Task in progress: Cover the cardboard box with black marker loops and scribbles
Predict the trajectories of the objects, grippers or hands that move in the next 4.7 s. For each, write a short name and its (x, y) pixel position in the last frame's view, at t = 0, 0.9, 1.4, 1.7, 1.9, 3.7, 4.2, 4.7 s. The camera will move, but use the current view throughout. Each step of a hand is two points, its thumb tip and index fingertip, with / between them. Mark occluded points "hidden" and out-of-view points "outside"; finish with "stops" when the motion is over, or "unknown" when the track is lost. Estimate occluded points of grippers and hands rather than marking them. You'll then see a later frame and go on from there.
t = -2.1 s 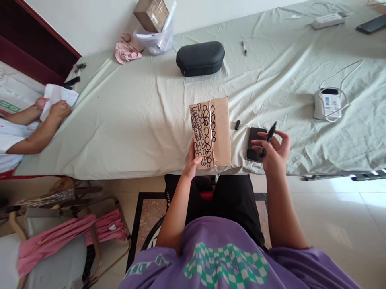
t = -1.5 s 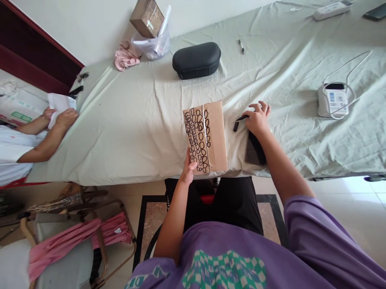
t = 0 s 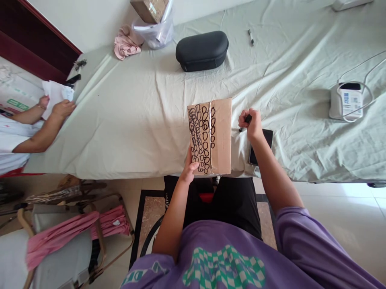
cardboard box with black scribbles: (210, 137) (210, 137) (210, 137) (210, 137) (210, 136) (210, 116) (209, 120) (207, 124)
thick black marker: (247, 120) (240, 114) hidden hidden hidden hidden hidden hidden
black marker cap: (241, 129) (239, 128) (233, 132) (233, 132) (233, 132) hidden hidden hidden
black smartphone in clear case: (261, 148) (261, 148) (259, 147) (260, 146) (255, 145) (208, 161) (207, 162) (220, 161)
left hand: (196, 162)/(196, 144) (196, 161)/(196, 143) (197, 162)/(196, 143) (196, 162)/(196, 145) (196, 162)/(196, 144) (193, 150)/(206, 143) unknown
right hand: (252, 103)/(247, 120) (242, 101)/(236, 115) (250, 140)/(264, 130) (250, 148)/(272, 138) (253, 144)/(256, 143) (227, 150)/(210, 154) (226, 149)/(200, 149) (237, 147)/(226, 153)

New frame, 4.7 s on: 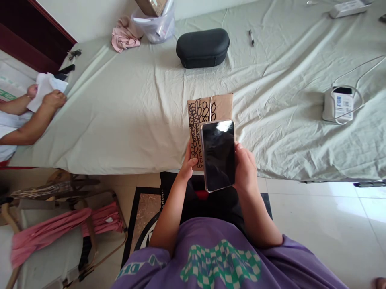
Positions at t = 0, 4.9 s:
cardboard box with black scribbles: (206, 120) (211, 153)
black smartphone in clear case: (218, 156) (251, 141)
left hand: (196, 156)/(195, 139) (184, 167)/(186, 143)
right hand: (236, 143)/(225, 148) (215, 182)/(231, 130)

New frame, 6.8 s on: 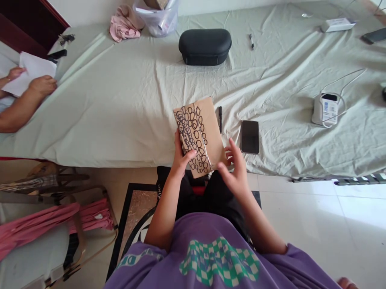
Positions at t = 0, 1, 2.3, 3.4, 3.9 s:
cardboard box with black scribbles: (200, 137) (198, 137) (206, 126) (216, 112) (216, 114)
thick black marker: (220, 118) (230, 123) (274, 128) (243, 131) (280, 144)
left hand: (194, 149)/(180, 128) (190, 147)/(184, 130) (196, 134)/(193, 120) (207, 120)/(201, 104) (205, 122)/(200, 106)
right hand: (217, 160)/(229, 136) (226, 119)/(225, 122) (270, 126)/(251, 120) (227, 121)/(229, 126) (264, 142)/(273, 134)

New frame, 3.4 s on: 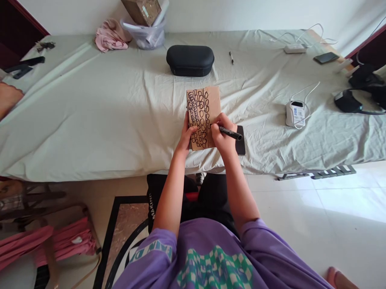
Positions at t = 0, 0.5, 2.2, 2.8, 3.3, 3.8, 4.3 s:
cardboard box with black scribbles: (204, 117) (204, 119) (191, 119) (192, 119) (193, 119) (196, 120) (205, 121)
thick black marker: (229, 132) (261, 143) (213, 124) (233, 128) (230, 130) (225, 127) (225, 127)
left hand: (197, 125)/(190, 110) (194, 127)/(189, 112) (179, 125)/(184, 121) unknown
right hand: (214, 125)/(217, 129) (249, 143)/(255, 135) (210, 124)/(211, 122) (241, 115)/(231, 126) (228, 119)/(224, 131) (228, 123)/(224, 123) (233, 145)/(244, 136)

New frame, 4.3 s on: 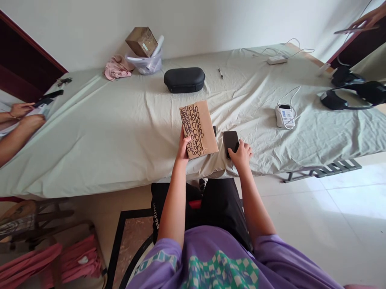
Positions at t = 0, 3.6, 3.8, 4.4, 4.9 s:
cardboard box with black scribbles: (199, 129) (206, 137) (201, 137) (197, 126) (200, 119)
black smartphone in clear case: (231, 144) (224, 140) (224, 140) (224, 140) (224, 136)
left hand: (191, 136)/(188, 124) (188, 159)/(183, 142) (185, 155)/(180, 142) (192, 147)/(179, 134) (196, 144)/(186, 129)
right hand: (229, 149)/(239, 140) (210, 162)/(212, 155) unknown

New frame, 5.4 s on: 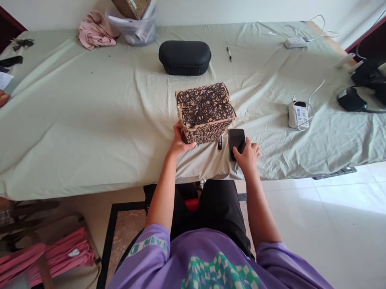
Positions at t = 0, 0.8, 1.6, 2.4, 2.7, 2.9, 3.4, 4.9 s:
thick black marker: (220, 140) hidden (226, 129) (224, 139) (231, 144) (230, 145) (268, 101) (262, 152)
left hand: (197, 144)/(184, 125) (191, 126)/(190, 112) (191, 128)/(188, 110) (189, 127)/(189, 113) (190, 127)/(190, 112) (190, 127)/(189, 111) (192, 125)/(190, 110) (191, 122)/(188, 110)
right hand: (234, 148)/(246, 139) (209, 133)/(217, 114) (225, 130)/(224, 131) (222, 133)/(220, 129) (225, 135)/(233, 122) (223, 134)/(232, 122) (246, 110)/(233, 107) (244, 137)/(245, 140)

